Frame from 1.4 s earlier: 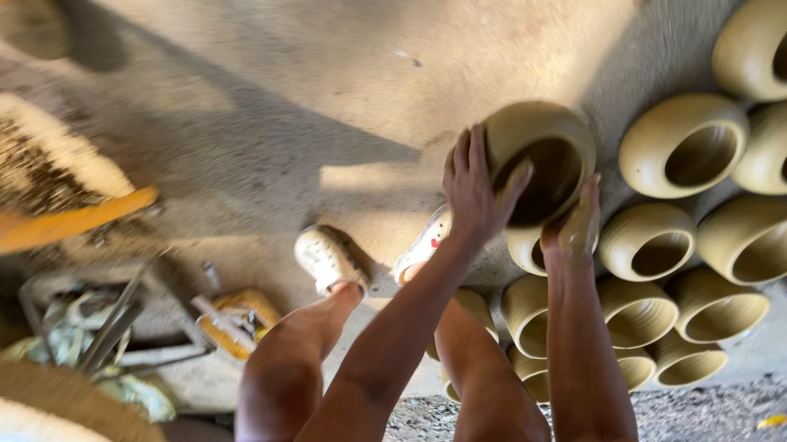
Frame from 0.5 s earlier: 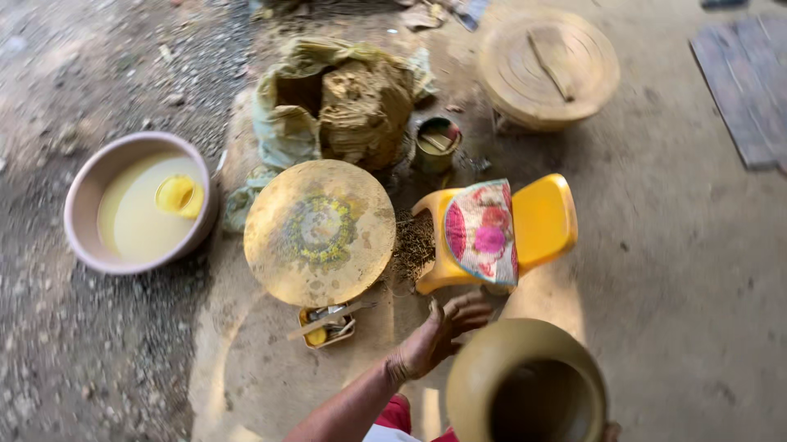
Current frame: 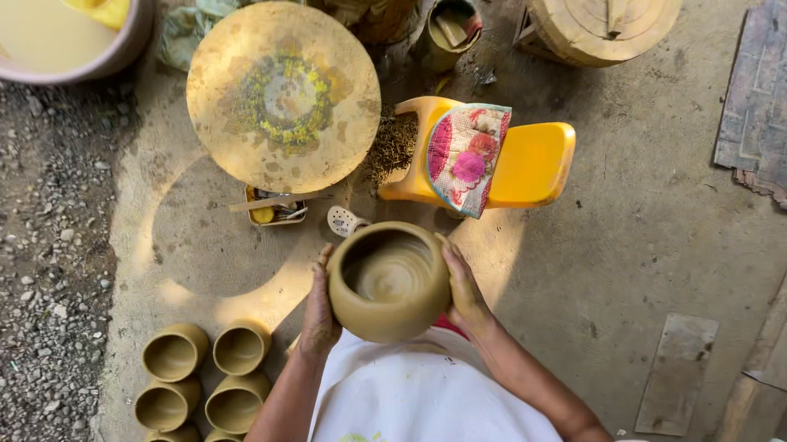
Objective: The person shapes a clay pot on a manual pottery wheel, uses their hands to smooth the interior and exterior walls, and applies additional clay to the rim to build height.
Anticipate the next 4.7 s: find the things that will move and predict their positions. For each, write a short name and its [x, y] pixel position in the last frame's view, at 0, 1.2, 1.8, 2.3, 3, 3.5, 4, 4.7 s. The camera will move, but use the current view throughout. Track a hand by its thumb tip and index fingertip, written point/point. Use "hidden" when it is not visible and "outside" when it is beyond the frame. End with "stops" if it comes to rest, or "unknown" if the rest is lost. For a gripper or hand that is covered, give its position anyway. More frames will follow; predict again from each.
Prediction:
round clay pot: [389, 281] [331, 248] [324, 197] [347, 204] [347, 204] [335, 198] stops
left hand: [316, 269]/[338, 250] [305, 269]/[305, 265] [316, 217]/[303, 216] [314, 285]/[305, 288] [322, 235]/[316, 232] [328, 215]/[311, 218] [314, 244]/[294, 243] [333, 209]/[309, 212]
right hand: [448, 248]/[430, 235] [335, 210]/[333, 214] [335, 170]/[326, 169] [388, 127]/[387, 118] [362, 159]/[355, 161] [342, 176]/[332, 169] [350, 145]/[339, 139] [338, 180]/[329, 166]

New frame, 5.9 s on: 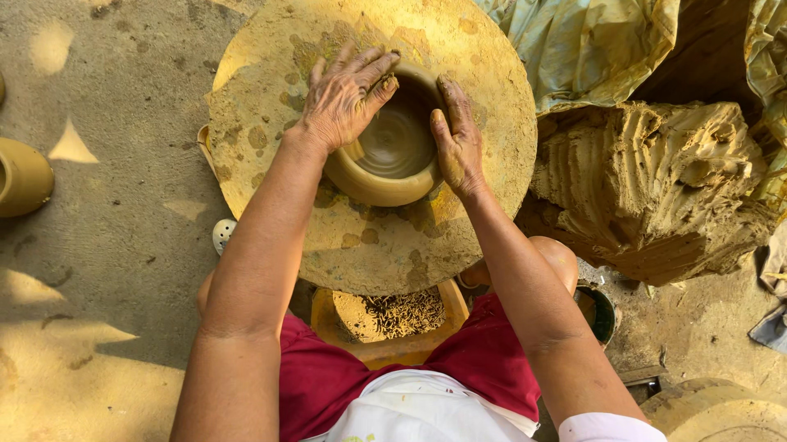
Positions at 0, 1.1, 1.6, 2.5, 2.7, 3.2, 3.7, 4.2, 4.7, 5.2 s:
round clay pot: [389, 138] [383, 117] [389, 116] [402, 114] [412, 119] stops
round clay-stained pottery wheel: [373, 133] [370, 119] [375, 119] [377, 124] [374, 120] [402, 135] stops
piece of soft clay: hidden hidden hidden hidden hidden hidden [620, 194] [531, 234] [482, 240] [449, 256]
left hand: [395, 90]/[391, 48] [263, 201]/[241, 208] [231, 194]/[210, 187] [370, 196]/[310, 156] [347, 196]/[302, 170] [425, 183]/[396, 162] [420, 207]/[408, 186] [516, 226]/[514, 179] [458, 223]/[460, 180] [405, 230]/[447, 212]
right hand: [436, 110]/[446, 79] [497, 98]/[467, 84] [480, 104]/[458, 85] [449, 110]/[482, 72] [594, 129]/[643, 97] [584, 196]/[656, 161] [615, 188]/[621, 194] [555, 276]/[564, 259] [582, 175]/[625, 151] [648, 179]/[653, 201]

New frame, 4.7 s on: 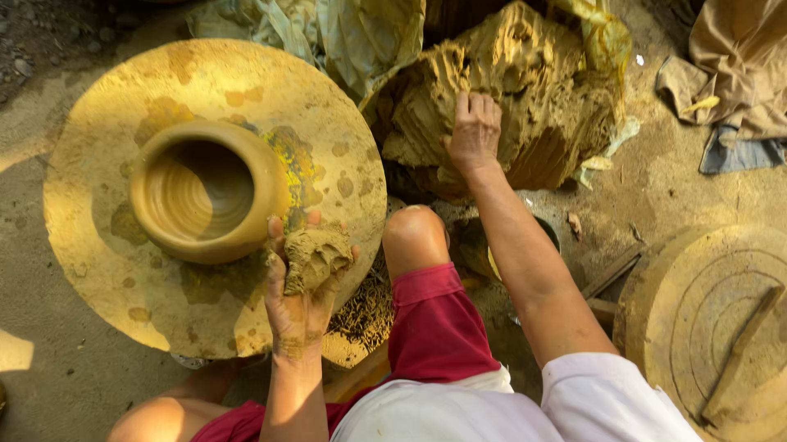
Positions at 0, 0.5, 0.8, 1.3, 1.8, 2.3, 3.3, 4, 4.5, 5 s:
piece of soft clay: [315, 257] [308, 280] [280, 287] [330, 344] [327, 341] [317, 323] [296, 320] [341, 367] [341, 335] [336, 289]
left hand: [269, 258]/[273, 215] [249, 281]/[291, 242] [276, 299]/[264, 253] [322, 341]/[316, 278] [315, 336]/[316, 298] [301, 319]/[241, 273] [331, 332]/[289, 289] [373, 363]/[343, 304] [388, 355]/[367, 296] [369, 311]/[305, 250]
right hand: [449, 132]/[466, 95] [456, 124]/[471, 139] [397, 262]/[378, 218] [352, 296]/[328, 244] [354, 377]/[313, 264] [322, 345]/[320, 293] [326, 347]/[311, 304] [320, 411]/[256, 302] [311, 388]/[247, 272] [282, 312]/[301, 239]

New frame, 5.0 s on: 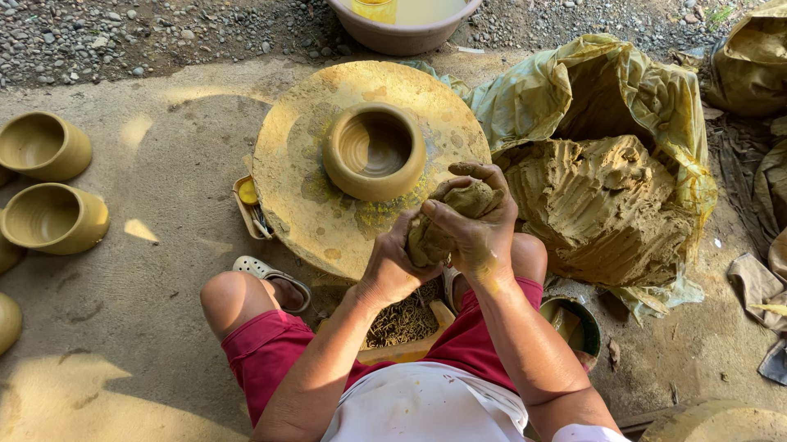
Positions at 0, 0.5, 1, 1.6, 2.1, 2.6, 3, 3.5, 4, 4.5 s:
piece of soft clay: [445, 225] [440, 234] [422, 231] [427, 240] [436, 226] [420, 229] [420, 232] [436, 228] [443, 208] [463, 149]
left hand: [447, 266]/[424, 203] [421, 312]/[441, 233] [434, 286]/[427, 230] [447, 301]/[437, 204] [449, 299]/[425, 199] [436, 285]/[377, 192] [449, 287]/[425, 222] [460, 293]/[444, 219] [443, 288]/[431, 209] [406, 215]/[402, 182]
right hand: [428, 204]/[456, 169] [434, 228]/[437, 174] [402, 222]/[410, 172] [403, 239]/[406, 214] [428, 195]/[427, 175] [382, 214]/[384, 173] [387, 232]/[385, 194] [408, 197]/[411, 164] [440, 141]/[443, 116] [538, 59]/[541, 57]

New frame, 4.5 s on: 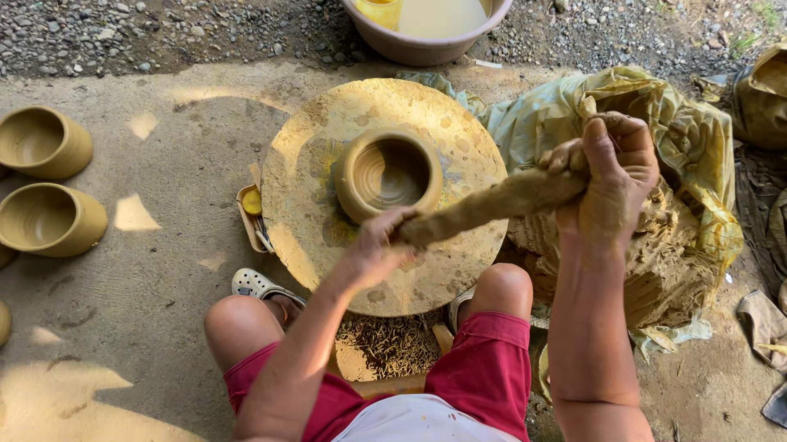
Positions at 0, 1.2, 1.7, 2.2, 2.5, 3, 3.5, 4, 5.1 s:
piece of soft clay: [494, 203] [443, 187] [441, 173] [439, 166] [438, 166] [438, 163] [434, 168] [433, 173] [430, 180]
left hand: [424, 259]/[422, 222] [384, 217]/[378, 164] [401, 227]/[405, 156] [409, 223]/[404, 155] [417, 219]/[404, 147] [414, 212]/[398, 149] [320, 225]/[291, 217] [379, 192]/[354, 159] [396, 219]/[414, 157]
right hand: [593, 126]/[596, 124] [505, 121]/[510, 122] [486, 101]/[490, 105] [477, 94]/[481, 100] [472, 93]/[476, 99] [465, 93]/[470, 98] [473, 90]/[477, 97] [465, 105]/[469, 108] [457, 122]/[461, 124]

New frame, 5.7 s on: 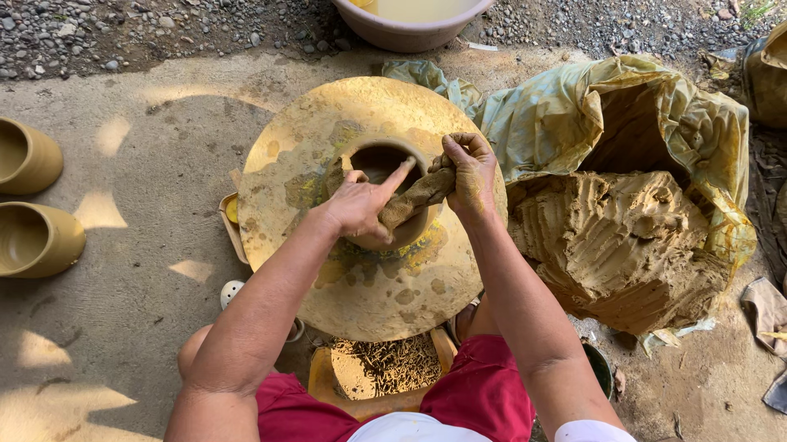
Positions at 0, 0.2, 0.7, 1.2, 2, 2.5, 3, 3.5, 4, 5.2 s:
piece of soft clay: [419, 195] [420, 195] [417, 196] [418, 195] [423, 190] [413, 195] [415, 204] [411, 203] stops
left hand: [389, 236]/[411, 157] [384, 235]/[410, 166] [389, 238]/[405, 163] [405, 236]/[408, 150] [414, 229]/[405, 155] [280, 249]/[245, 241] [393, 225]/[408, 154] [402, 223]/[415, 149] [407, 231]/[420, 150] [413, 237]/[415, 157]
right hand: [447, 136]/[450, 140] [445, 138]/[449, 142] [440, 142]/[443, 145] [437, 141]/[441, 145] [433, 140]/[437, 143] [416, 160]/[417, 156] [432, 208]/[423, 184] [427, 208]/[417, 184] [425, 212]/[415, 190] [450, 236]/[476, 204]

